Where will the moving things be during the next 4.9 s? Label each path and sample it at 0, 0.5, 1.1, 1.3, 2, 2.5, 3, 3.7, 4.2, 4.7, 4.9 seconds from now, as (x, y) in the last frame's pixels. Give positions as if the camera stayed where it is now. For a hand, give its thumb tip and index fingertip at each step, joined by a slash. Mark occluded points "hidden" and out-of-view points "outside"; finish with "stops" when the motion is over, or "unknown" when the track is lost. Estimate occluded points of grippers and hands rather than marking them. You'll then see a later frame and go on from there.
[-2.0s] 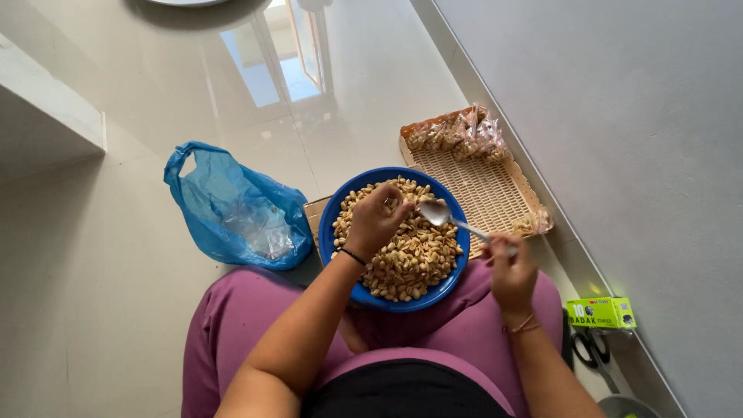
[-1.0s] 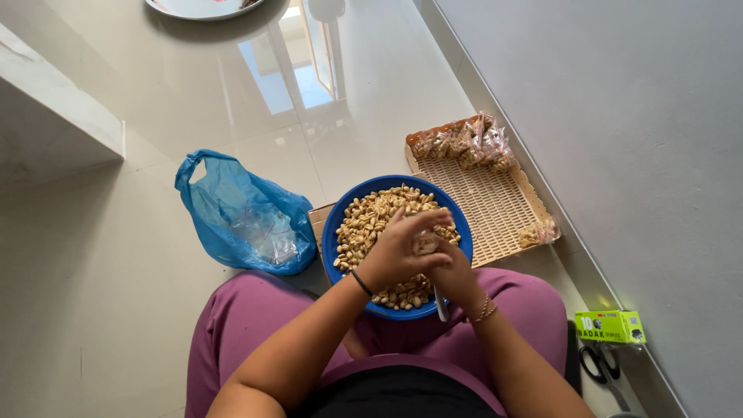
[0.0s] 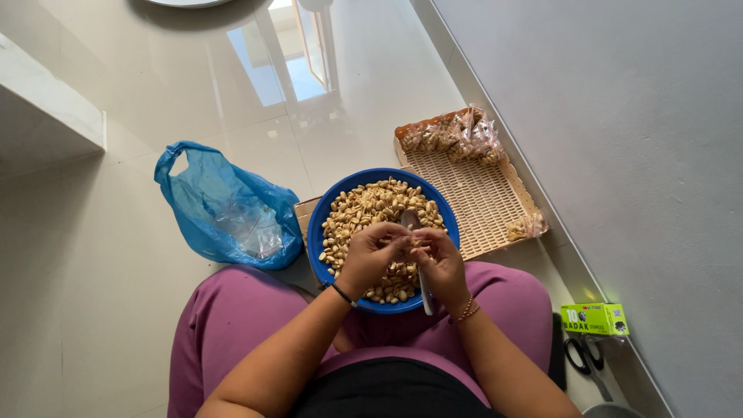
small clear plastic peanut packet: (410, 243) (409, 230) (403, 232) (409, 228) (410, 225) (408, 238) (506, 217) hidden hidden hidden hidden
left hand: (411, 234)/(410, 227) (414, 221)/(414, 216) (408, 244)/(403, 224) (406, 243)/(398, 223) (407, 242)/(401, 215) (415, 244)/(412, 236) (364, 216)/(359, 196) (361, 217)/(357, 202) (249, 196)/(248, 195) (264, 225)/(258, 214) (255, 215)/(256, 213)
right hand: (412, 248)/(416, 232) (407, 234)/(413, 220) (416, 224)/(417, 220) (402, 236)/(407, 220) (412, 229)/(416, 216) (405, 237)/(409, 228) (510, 209)/(517, 214) (502, 228)/(504, 228) (491, 223)/(493, 213) (484, 224)/(486, 220) (486, 224)/(488, 220)

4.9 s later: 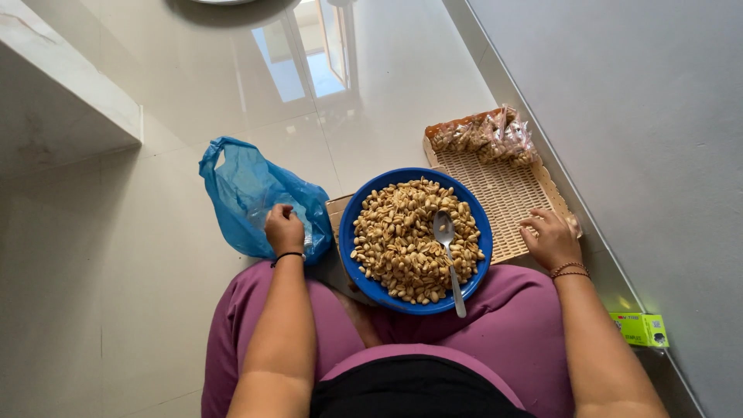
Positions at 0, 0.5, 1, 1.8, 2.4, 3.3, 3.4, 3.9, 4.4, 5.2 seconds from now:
small clear plastic peanut packet: (276, 209) (271, 200) (274, 182) (447, 234) (441, 234) (439, 235) (440, 233) (440, 238) (431, 247) (404, 218)
left hand: (290, 212)/(290, 210) (269, 209)/(266, 198) (271, 184)/(262, 179) (448, 230)/(442, 227) (445, 237)/(439, 233) (435, 235)/(433, 245) (436, 236)/(432, 245) (434, 258)/(441, 228) (438, 258)/(434, 245) (428, 212)/(414, 211)
right hand: (521, 228)/(523, 224) (523, 226)/(525, 224) (534, 217)/(535, 211) (439, 243)/(449, 242) (442, 240)/(435, 240) (440, 243)/(435, 243) (440, 247)/(435, 246) (438, 248)/(434, 245) (442, 253)/(429, 249) (450, 317)/(453, 276)

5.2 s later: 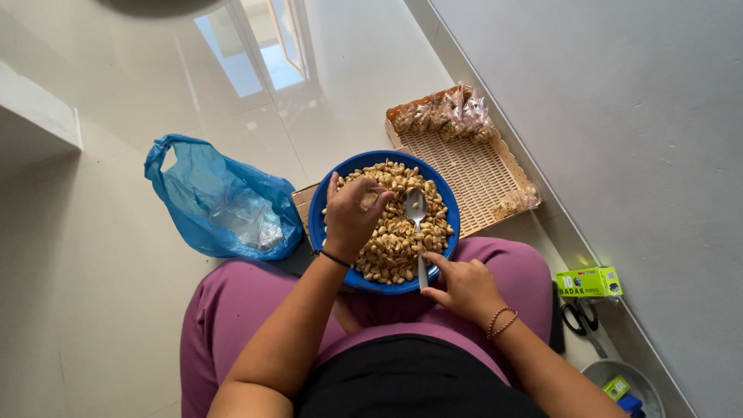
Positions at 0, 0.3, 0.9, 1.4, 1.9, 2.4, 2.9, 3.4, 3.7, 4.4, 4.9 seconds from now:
metal spoon: (419, 240) (421, 239) (432, 204) (448, 197) (466, 190) (456, 172) (445, 164) (442, 170) (430, 181) (471, 186) (449, 202)
small clear plastic peanut packet: (370, 200) (370, 202) (376, 205) (377, 205) (375, 204) (394, 200) (393, 199) (394, 197) (393, 200) (386, 202) (387, 204)
left hand: (393, 192)/(380, 192) (392, 193)/(380, 194) (397, 197)/(386, 199) (396, 198)/(383, 200) (393, 199)/(379, 202) (395, 201)/(390, 199) (392, 202)/(388, 199) (409, 204)/(392, 194) (409, 200)/(396, 195) (406, 199)/(392, 197) (410, 203)/(393, 203)
right hand: (425, 293)/(425, 253) (427, 290)/(421, 276) (457, 190)/(446, 194) (474, 183)/(460, 194) (508, 172)/(489, 182) (495, 143)/(477, 160) (473, 139)/(460, 158) (473, 151)/(461, 165) (450, 166)/(443, 180) (503, 165)/(487, 178) (478, 189)/(464, 196)

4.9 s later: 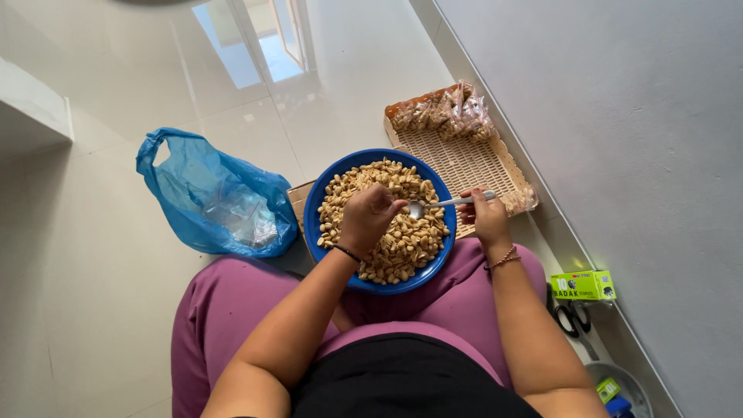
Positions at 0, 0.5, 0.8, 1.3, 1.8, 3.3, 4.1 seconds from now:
metal spoon: (447, 203) (475, 193) (478, 188) (455, 196) (441, 206) (482, 193) (474, 194)
small clear plastic peanut packet: (384, 203) (389, 203) (395, 203) (401, 201) (396, 206) stops
right hand: (476, 189)/(462, 196) (517, 178)/(501, 183) (522, 169)/(503, 176) (489, 176)/(473, 188) (467, 197)/(457, 204) (527, 178)/(507, 185) (520, 187)/(504, 190)

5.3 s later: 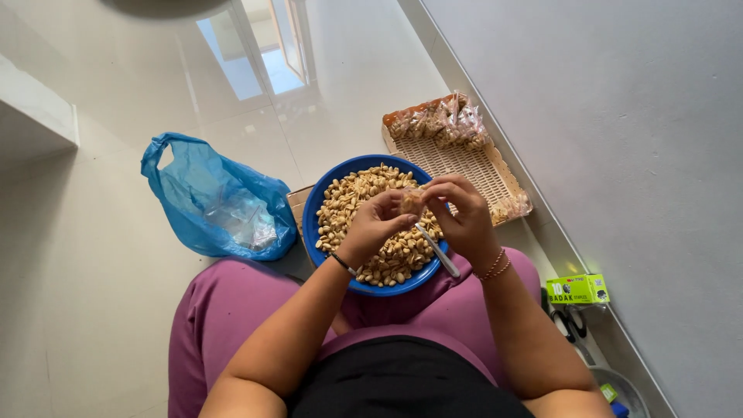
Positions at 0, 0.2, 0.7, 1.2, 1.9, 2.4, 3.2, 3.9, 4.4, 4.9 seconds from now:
small clear plastic peanut packet: (411, 202) (412, 203) (413, 205) (414, 211) (411, 213) (413, 210) (410, 204) (420, 216) (420, 210) (408, 206)
left hand: (420, 218)/(415, 196) (418, 217)/(415, 202) (425, 218)/(420, 194) (429, 215)/(428, 203) (420, 222)/(416, 209) (418, 213)/(416, 197) (424, 210)/(414, 184) (415, 201)/(430, 198) (427, 216)/(410, 192) (415, 213)/(405, 188)
right hand: (425, 197)/(421, 197) (427, 204)/(423, 191) (429, 201)/(434, 194) (426, 216)/(426, 213) (419, 217)/(422, 213) (419, 215)/(423, 207) (402, 227)/(421, 205) (409, 235)/(412, 226) (410, 218)/(416, 213) (402, 218)/(409, 208)

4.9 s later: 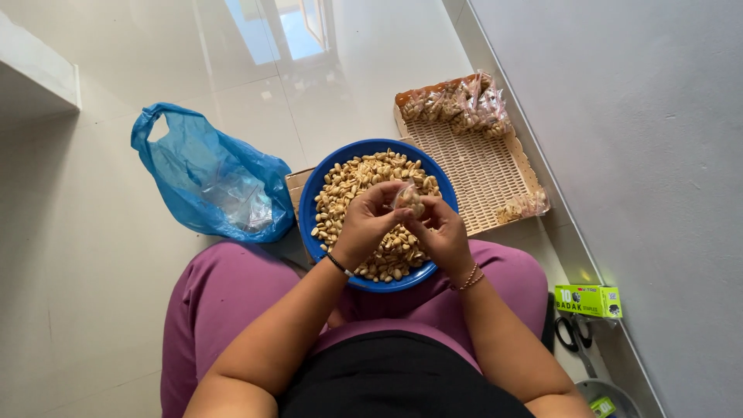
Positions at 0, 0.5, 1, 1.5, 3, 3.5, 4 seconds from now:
small clear plastic peanut packet: (409, 202) (418, 208) (407, 195) (412, 210) (426, 219) (421, 205) (425, 208)
left hand: (415, 211)/(408, 182) (418, 207)/(413, 192) (418, 208)/(416, 198) (425, 214)/(417, 201) (426, 207)/(432, 204) (435, 217)/(427, 198) (433, 214)/(428, 193)
right hand: (402, 214)/(411, 203) (403, 224)/(413, 204) (402, 228)/(420, 212) (410, 223)/(419, 215) (415, 232)/(423, 212) (421, 216)/(429, 212) (416, 220)/(430, 213)

